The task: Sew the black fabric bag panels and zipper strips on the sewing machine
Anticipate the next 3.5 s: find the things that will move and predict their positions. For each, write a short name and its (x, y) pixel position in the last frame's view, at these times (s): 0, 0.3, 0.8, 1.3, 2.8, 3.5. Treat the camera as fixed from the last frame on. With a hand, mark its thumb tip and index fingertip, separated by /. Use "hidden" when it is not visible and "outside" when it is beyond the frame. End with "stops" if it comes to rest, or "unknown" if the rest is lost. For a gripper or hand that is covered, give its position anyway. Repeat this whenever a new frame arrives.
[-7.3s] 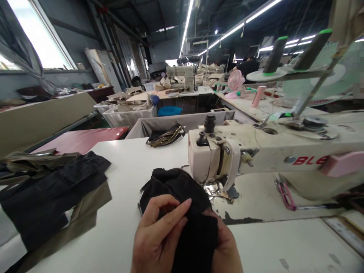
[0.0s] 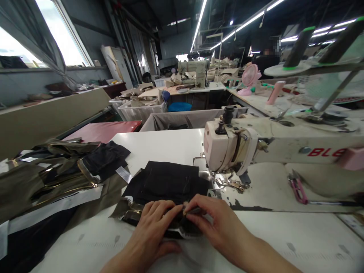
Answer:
black bag panel with white strip and zipper: (165, 193) (153, 225) (147, 250) (150, 258) (145, 252) (159, 248)
left hand: (181, 245)/(181, 211) (137, 231)/(150, 200) (134, 226)/(134, 235) (143, 256)/(150, 251) (186, 233)/(180, 234) (194, 223)/(190, 235)
right hand: (191, 220)/(187, 221) (160, 216)/(148, 219) (164, 243)/(160, 239) unknown

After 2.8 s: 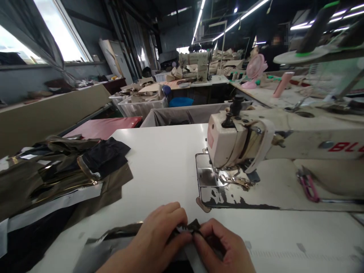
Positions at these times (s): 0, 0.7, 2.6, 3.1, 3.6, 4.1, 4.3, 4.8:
black bag panel with white strip and zipper: (145, 252) (160, 249) (178, 192) (177, 195) (177, 195) (181, 193) stops
left hand: (188, 233)/(183, 234) (197, 223)/(193, 235) (211, 176)/(215, 172) (219, 218)/(220, 200) (223, 210)/(226, 204) (226, 211)/(233, 208) (226, 216)/(233, 211) (220, 206)/(224, 205)

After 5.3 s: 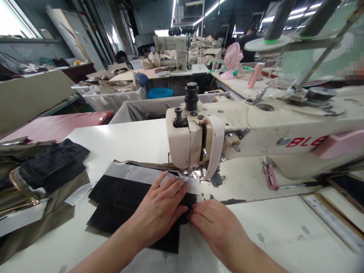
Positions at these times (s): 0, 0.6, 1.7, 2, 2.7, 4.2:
black bag panel with white strip and zipper: (139, 202) (139, 200) (140, 215) (143, 219) (149, 213) (161, 213)
left hand: (184, 207)/(192, 189) (188, 201)/(195, 186) (185, 212)/(183, 188) (177, 204)/(177, 212) (185, 223)/(196, 196) (189, 186)/(189, 190)
right hand: (193, 218)/(187, 222) (195, 216)/(189, 220) (210, 197)/(201, 187) (211, 234)/(197, 212) (191, 192)/(185, 191) (193, 198)/(193, 184)

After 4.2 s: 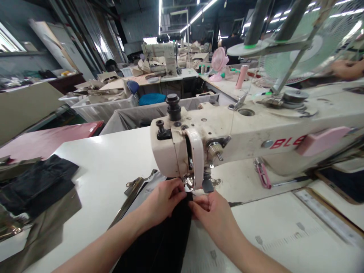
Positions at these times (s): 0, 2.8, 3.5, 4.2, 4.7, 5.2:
black bag panel with white strip and zipper: (156, 227) (159, 193) (155, 171) (140, 211) (139, 213) (133, 212)
left hand: (185, 194)/(184, 198) (171, 240)/(188, 230) (170, 191)/(179, 187) (178, 230)/(181, 223) (170, 210)/(163, 217) (168, 191)/(164, 196)
right hand: (188, 207)/(189, 192) (200, 228)/(190, 225) (202, 213)/(187, 201) (208, 226)/(209, 225) (204, 220)/(203, 233) (155, 248)/(160, 221)

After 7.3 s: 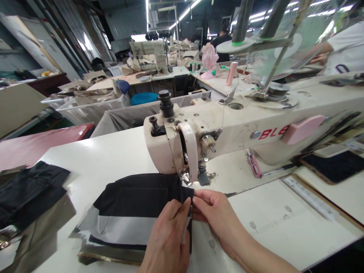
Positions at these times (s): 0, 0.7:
left hand: (183, 226)/(193, 200) (183, 189)/(183, 191)
right hand: (189, 196)/(185, 199) (189, 202)/(187, 192)

